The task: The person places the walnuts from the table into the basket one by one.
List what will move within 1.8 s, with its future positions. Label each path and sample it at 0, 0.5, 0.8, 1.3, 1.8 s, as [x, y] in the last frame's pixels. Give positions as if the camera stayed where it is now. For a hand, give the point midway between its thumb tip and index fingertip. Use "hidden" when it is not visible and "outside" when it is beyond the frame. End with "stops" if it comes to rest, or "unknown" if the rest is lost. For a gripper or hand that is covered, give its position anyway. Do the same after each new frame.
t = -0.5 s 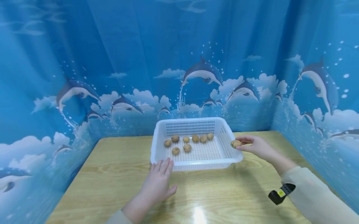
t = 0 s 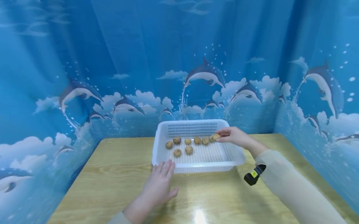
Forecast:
light brown walnut: [217, 137] [203, 131] [199, 138] [198, 148] [198, 149]
right hand: [215, 136] [201, 130] [197, 137] [196, 147] unknown

